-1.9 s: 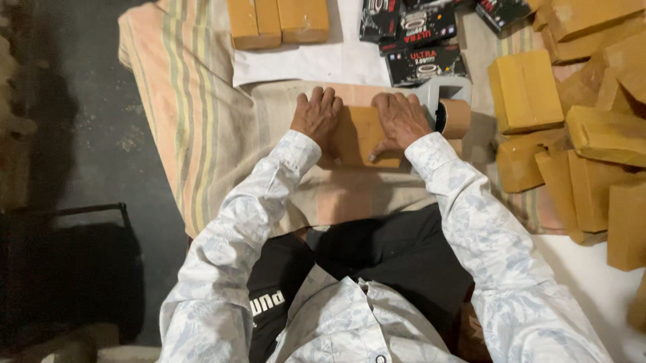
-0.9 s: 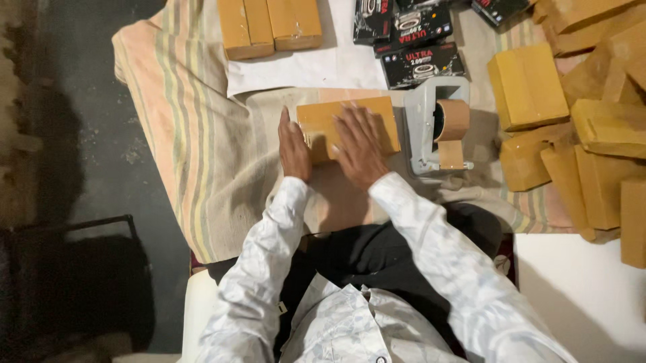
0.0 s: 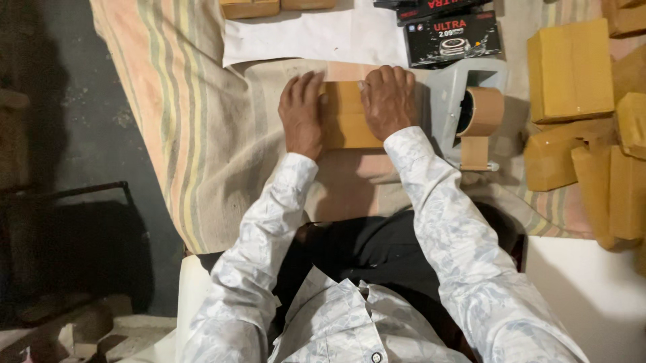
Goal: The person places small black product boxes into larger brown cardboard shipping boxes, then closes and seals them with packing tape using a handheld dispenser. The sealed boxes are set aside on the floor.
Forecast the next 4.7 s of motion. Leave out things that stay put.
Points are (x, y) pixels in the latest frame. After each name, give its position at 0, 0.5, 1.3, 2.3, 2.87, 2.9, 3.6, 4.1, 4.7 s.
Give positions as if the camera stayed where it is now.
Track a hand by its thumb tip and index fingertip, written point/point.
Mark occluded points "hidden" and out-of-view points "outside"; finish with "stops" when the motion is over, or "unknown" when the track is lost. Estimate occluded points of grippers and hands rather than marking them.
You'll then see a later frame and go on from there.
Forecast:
closed brown cardboard box: (351, 115) (359, 112) (366, 108) (357, 114) (363, 126) (363, 125) (363, 127) (362, 135) (362, 139)
left hand: (324, 94)/(320, 73) (353, 80)/(339, 84) (349, 118)/(323, 97) (360, 84)/(339, 54) (330, 112)/(312, 110) (328, 112)/(310, 109) (318, 115)/(309, 104) (336, 146)/(303, 122) (321, 141)/(321, 151)
right hand: (361, 85)/(369, 82) (372, 75)/(381, 81) (410, 72)/(411, 66) (342, 157)/(379, 112) (387, 102)/(411, 71) (388, 104)/(412, 73) (394, 101)/(406, 94) (401, 103)/(407, 98) (406, 96)/(407, 96)

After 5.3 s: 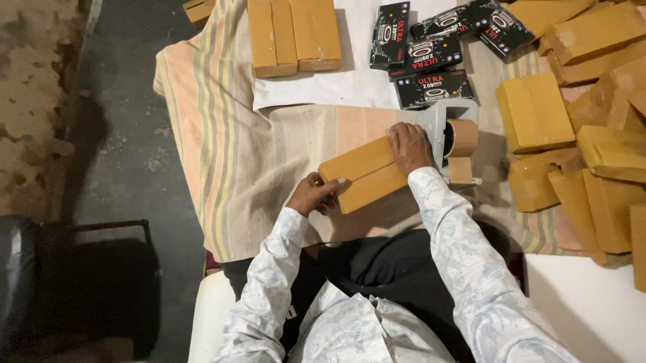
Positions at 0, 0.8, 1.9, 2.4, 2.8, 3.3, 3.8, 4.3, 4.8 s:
closed brown cardboard box: (367, 173) (358, 151) (298, 24) stops
left hand: (341, 181)/(332, 186) (327, 150)/(323, 156) (381, 219)/(378, 227) (391, 227)/(381, 235) (382, 229)/(374, 228) (381, 226)/(378, 231) (388, 224)/(384, 230) (384, 220)/(383, 225) (382, 215)/(379, 218)
right hand: (391, 134)/(394, 133) (412, 123)/(413, 110) (393, 242)/(391, 235) (504, 214)/(503, 208) (491, 176)/(492, 172) (488, 171)/(490, 169) (486, 172)/(488, 170) (635, 255)/outside outside

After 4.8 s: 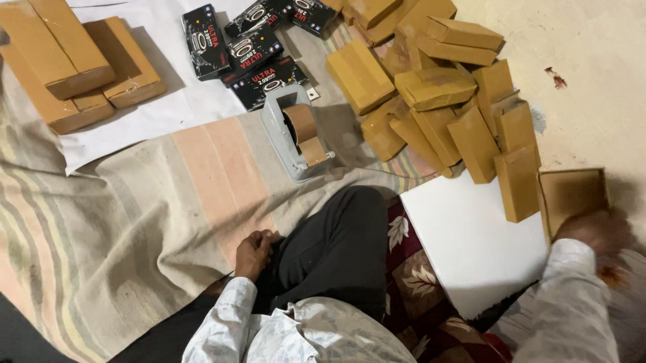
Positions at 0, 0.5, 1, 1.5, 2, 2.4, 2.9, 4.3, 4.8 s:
open brown cardboard box: (573, 202) (303, 263) (183, 201) (179, 194) (196, 183) (200, 177) stops
black ULTRA product box: (311, 14) (311, 14) (311, 14) (311, 14) (311, 14) (311, 14) (311, 14) (302, 74) (359, 132)
left hand: (271, 234)/(271, 237) (241, 223)/(224, 191) (158, 213)/(126, 199) (163, 205)/(145, 182) (181, 206)/(128, 177) (167, 199)/(126, 170) (283, 239)/(277, 229) (312, 241)/(302, 221) (296, 236)/(293, 233)
right hand: (589, 211)/(600, 211) (419, 161)/(408, 156) (197, 168)/(189, 171) (246, 176)/(244, 163) (233, 167)/(244, 145) (245, 149)/(257, 148) (316, 69)/(314, 61) (338, 84)/(335, 64) (403, 160)/(403, 151)

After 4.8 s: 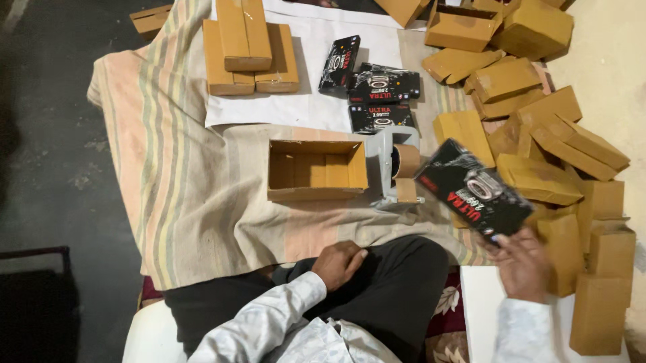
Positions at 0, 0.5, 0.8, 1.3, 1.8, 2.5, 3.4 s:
open brown cardboard box: (317, 169) (316, 170) (314, 165) (320, 163) (335, 162) (330, 163) (328, 160)
black ULTRA product box: (474, 192) (370, 180) (345, 183) (311, 167) (327, 175) stops
left hand: (364, 256)/(361, 253) (292, 168)/(289, 146) (288, 175)/(287, 138) stops
right hand: (504, 236)/(508, 228) (422, 186)/(423, 172) (400, 186)/(408, 168) (345, 163)/(349, 157) (362, 173)/(370, 174) (361, 179)/(363, 170) (347, 185)/(355, 165)

